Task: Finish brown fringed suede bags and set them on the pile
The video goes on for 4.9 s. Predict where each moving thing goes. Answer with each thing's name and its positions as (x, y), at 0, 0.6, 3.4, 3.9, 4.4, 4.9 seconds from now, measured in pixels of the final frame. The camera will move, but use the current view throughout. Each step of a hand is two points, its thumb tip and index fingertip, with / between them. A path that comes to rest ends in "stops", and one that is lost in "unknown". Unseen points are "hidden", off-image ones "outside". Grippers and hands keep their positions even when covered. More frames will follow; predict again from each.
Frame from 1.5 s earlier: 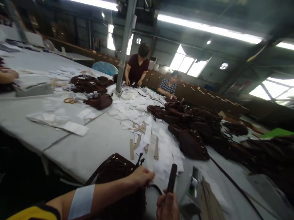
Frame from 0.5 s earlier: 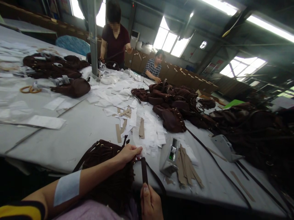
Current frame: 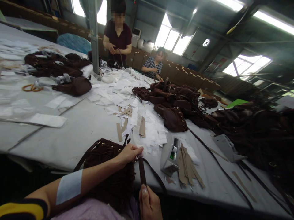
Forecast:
brown fringed suede bag with strap: (109, 171) (110, 172) (111, 143) (91, 156) (69, 167) (90, 160)
white translucent paper sleeve: (139, 147) (147, 136) (143, 116) (77, 129) outside (60, 149)
left hand: (145, 146)/(140, 156) (151, 158)/(143, 165) (140, 105)/(145, 112) outside unknown
right hand: (144, 187)/(140, 199) (147, 173)/(142, 183) unknown

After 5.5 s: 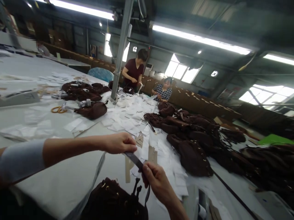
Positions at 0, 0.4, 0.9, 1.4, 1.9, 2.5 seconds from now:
brown fringed suede bag with strap: (115, 205) (116, 188) (116, 198) (117, 204) (120, 215) (116, 219)
white translucent paper sleeve: (101, 162) (102, 157) (103, 165) (102, 152) (108, 183) (105, 185)
left hand: (136, 151)/(123, 151) (134, 155)/(126, 154) (142, 161)/(132, 163) (132, 152)/(126, 152) (144, 175)/(138, 176) (139, 185)/(134, 189)
right hand: (143, 165)/(143, 178) (146, 164)/(148, 177) (149, 167)/(146, 175) (144, 183)/(143, 192) (147, 188)/(138, 190) (137, 198)/(142, 188)

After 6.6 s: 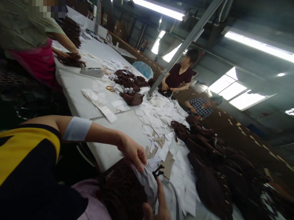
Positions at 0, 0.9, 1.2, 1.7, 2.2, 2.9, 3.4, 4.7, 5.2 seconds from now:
brown fringed suede bag with strap: (124, 189) (131, 195) (128, 191) (130, 191) (126, 189) (126, 189) (129, 193) (134, 192) (140, 195)
white translucent paper sleeve: (148, 182) (149, 173) (151, 177) (144, 182) (141, 185) (137, 188) (138, 188) (159, 175) (167, 175)
left hand: (142, 172)/(137, 171) (151, 156)/(147, 159) (146, 167)/(150, 170) (147, 170)/(147, 189) (150, 176)/(140, 184) (142, 182)/(144, 185) (143, 179)/(140, 189) (173, 170)/(164, 168) (183, 172)/(175, 169)
right hand: (148, 199)/(155, 183) (143, 184)/(143, 181) (152, 180)/(151, 174) (147, 185)/(144, 180) (139, 185)/(137, 181) (136, 189)/(144, 171) (140, 188)/(138, 190) (154, 178)/(150, 176) (163, 175)/(160, 176)

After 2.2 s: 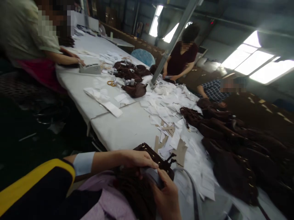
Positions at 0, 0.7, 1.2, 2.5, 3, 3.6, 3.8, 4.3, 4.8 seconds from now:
brown fringed suede bag with strap: (138, 180) (139, 180) (141, 184) (146, 184) (152, 187) (167, 194) (171, 198) (164, 196) (160, 196)
white translucent paper sleeve: (153, 176) (149, 179) (150, 179) (171, 165) (181, 165) (196, 169) (192, 160) (187, 167) (185, 165)
left hand: (161, 166)/(152, 175) (155, 173)/(156, 176) (154, 170)/(152, 180) (187, 159)/(176, 158) (200, 161)/(190, 158) (214, 174)/(201, 165) (200, 132)/(187, 139) (212, 167)/(195, 161) (202, 178)/(197, 166)
right hand: (151, 176)/(149, 172) (149, 180)/(155, 162) (153, 178)/(151, 180) (167, 169)/(163, 167) (176, 165)/(173, 166) (184, 169)/(182, 168) (183, 160)/(185, 167) (172, 167)/(178, 164) (180, 171)/(181, 170)

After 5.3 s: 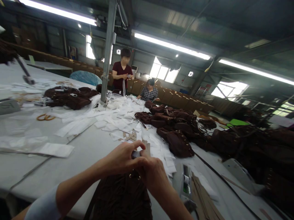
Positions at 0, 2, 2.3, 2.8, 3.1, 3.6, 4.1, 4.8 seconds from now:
brown fringed suede bag with strap: (123, 197) (132, 185) (130, 184) (126, 193) (124, 192) (123, 191) (123, 189) (123, 194)
white translucent paper sleeve: (136, 155) (151, 138) (144, 143) (131, 147) (129, 142) (137, 143) (143, 142) (143, 147)
left hand: (146, 158)/(144, 151) (166, 132)/(161, 131) (153, 128)/(151, 130) (145, 137)/(143, 135) (133, 124)/(131, 124) (146, 152)/(143, 146) (153, 147)/(151, 141) (157, 139)/(152, 137)
right hand: (135, 160)/(137, 160) (143, 142)/(147, 140) (140, 143)/(146, 145) (140, 155)/(147, 144) (138, 157)/(143, 147) (135, 151)/(138, 146) (142, 146)/(144, 145) (141, 148)/(145, 147)

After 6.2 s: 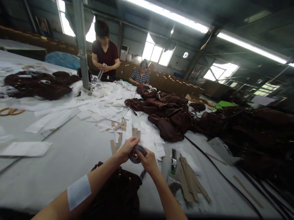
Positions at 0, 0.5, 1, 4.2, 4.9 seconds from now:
brown fringed suede bag with strap: (115, 193) (121, 194) (125, 197) (119, 202) (109, 206)
white translucent paper sleeve: (137, 153) (142, 162) (142, 165) (134, 166) (132, 162)
brown cardboard strip: hidden hidden hidden (215, 179) (130, 172)
left hand: (141, 137)/(139, 143) (146, 146)/(144, 151) (149, 162)/(140, 165) (129, 159)/(126, 162) (130, 155)/(128, 159)
right hand: (137, 151)/(139, 152) (143, 156)/(143, 161) (139, 167)/(144, 164) (225, 183)/(226, 184) (134, 170)/(132, 175)

